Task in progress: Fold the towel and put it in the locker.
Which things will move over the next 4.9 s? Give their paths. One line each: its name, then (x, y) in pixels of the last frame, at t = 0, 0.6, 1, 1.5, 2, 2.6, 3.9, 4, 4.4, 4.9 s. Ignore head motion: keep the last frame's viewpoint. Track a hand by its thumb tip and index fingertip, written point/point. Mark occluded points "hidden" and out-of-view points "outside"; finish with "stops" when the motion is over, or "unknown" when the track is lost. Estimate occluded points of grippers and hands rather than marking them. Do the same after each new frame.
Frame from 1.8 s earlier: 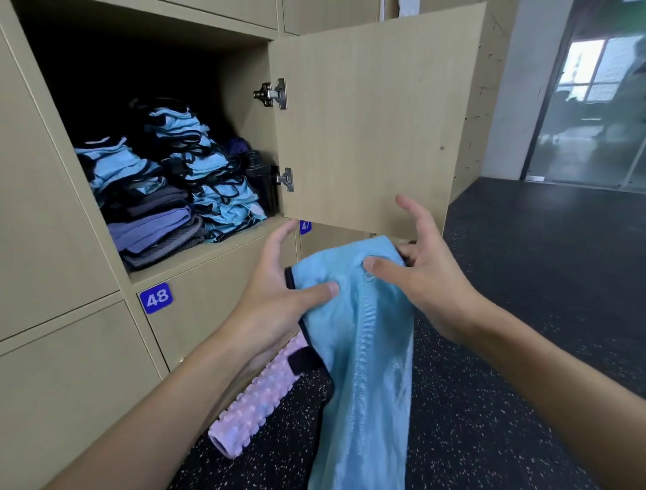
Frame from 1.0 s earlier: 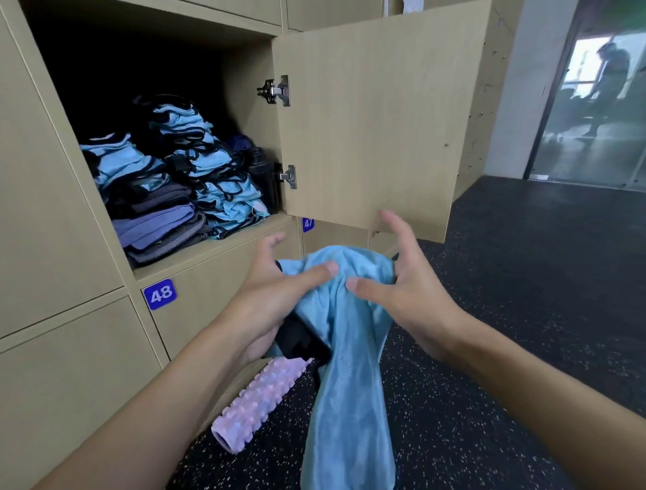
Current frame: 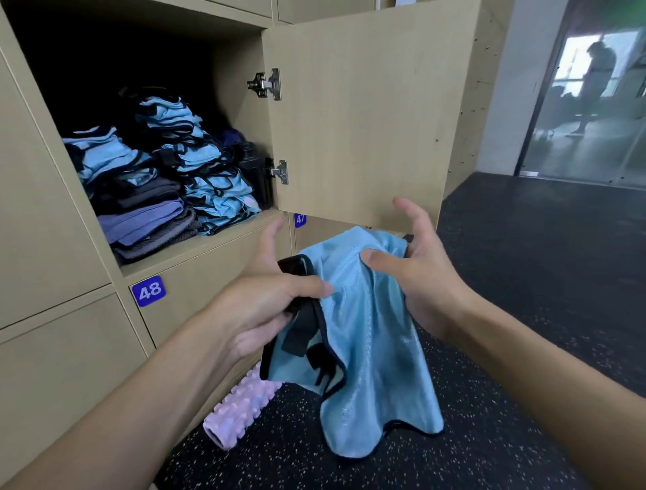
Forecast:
light blue towel with black trim: (358, 338) (357, 326) (330, 332) (333, 339) (344, 327) (340, 321) (342, 313) (350, 311) (353, 298) (334, 275)
left hand: (333, 289)/(297, 213) (320, 280)/(305, 231) (309, 265)/(311, 241) (305, 276)/(299, 276) (311, 263)/(297, 279) (329, 262)/(323, 241) (345, 255)/(309, 213) (344, 251)/(310, 209) (348, 287)/(309, 206) (339, 267)/(302, 192)
right hand: (357, 257)/(387, 197) (369, 254)/(380, 224) (378, 262)/(376, 252) (366, 282)/(379, 283) (379, 265)/(402, 273) (354, 280)/(335, 260) (339, 291)/(347, 283) (348, 280)/(357, 272) (352, 252)/(373, 217) (341, 300)/(345, 237)

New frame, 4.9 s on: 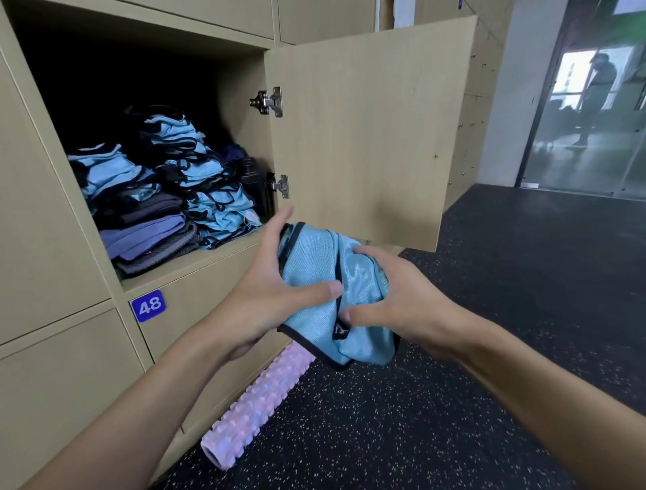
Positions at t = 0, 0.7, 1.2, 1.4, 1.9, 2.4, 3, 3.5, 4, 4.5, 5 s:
light blue towel with black trim: (333, 293) (321, 271) (229, 187) (205, 156) (204, 110) (115, 97) (124, 136) (125, 129) (99, 125) (99, 125) hidden
wooden locker door number 33: (365, 135) (365, 135) (365, 135) (365, 135) (365, 135) (365, 135) (365, 135) (365, 135) (365, 135) (365, 135) (380, 140)
left hand: (339, 286)/(302, 210) (315, 292)/(319, 264) (243, 213)/(216, 178) (213, 175)/(190, 147) (212, 120)/(188, 107) (98, 104)/(82, 88) (119, 140)/(87, 117) (123, 133)/(90, 101) (187, 125)/(164, 106) (382, 103)/(371, 81) (481, 93)/(493, 49)
right hand: (341, 319)/(345, 255) (324, 303)/(344, 235) (256, 208)/(253, 196) (231, 183)/(221, 172) (217, 125)/(231, 104) (111, 111)/(124, 94) (125, 159)/(115, 125) (129, 155)/(121, 121) (199, 146)/(199, 118) (400, 137)/(412, 111) (432, 156)/(475, 118)

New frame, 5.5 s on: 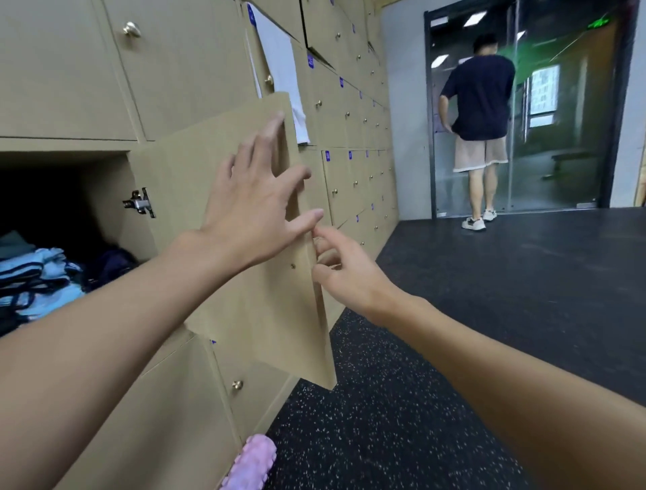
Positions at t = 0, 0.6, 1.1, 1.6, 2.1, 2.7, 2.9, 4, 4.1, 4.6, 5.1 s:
wooden locker door number 33: (252, 242) (123, 295) (92, 288) (100, 276) (104, 259) (104, 259) (104, 259) (104, 259) (104, 259) (104, 259) hidden
pink knobbly foam roller: (248, 468) (248, 468) (248, 468) (248, 468) (248, 468) (248, 468) outside outside outside hidden hidden
left hand: (318, 211)/(301, 180) outside outside outside outside outside outside outside outside unknown
right hand: (318, 266)/(296, 244) (51, 365)/(48, 358) outside outside outside outside/(223, 470) outside outside outside unknown

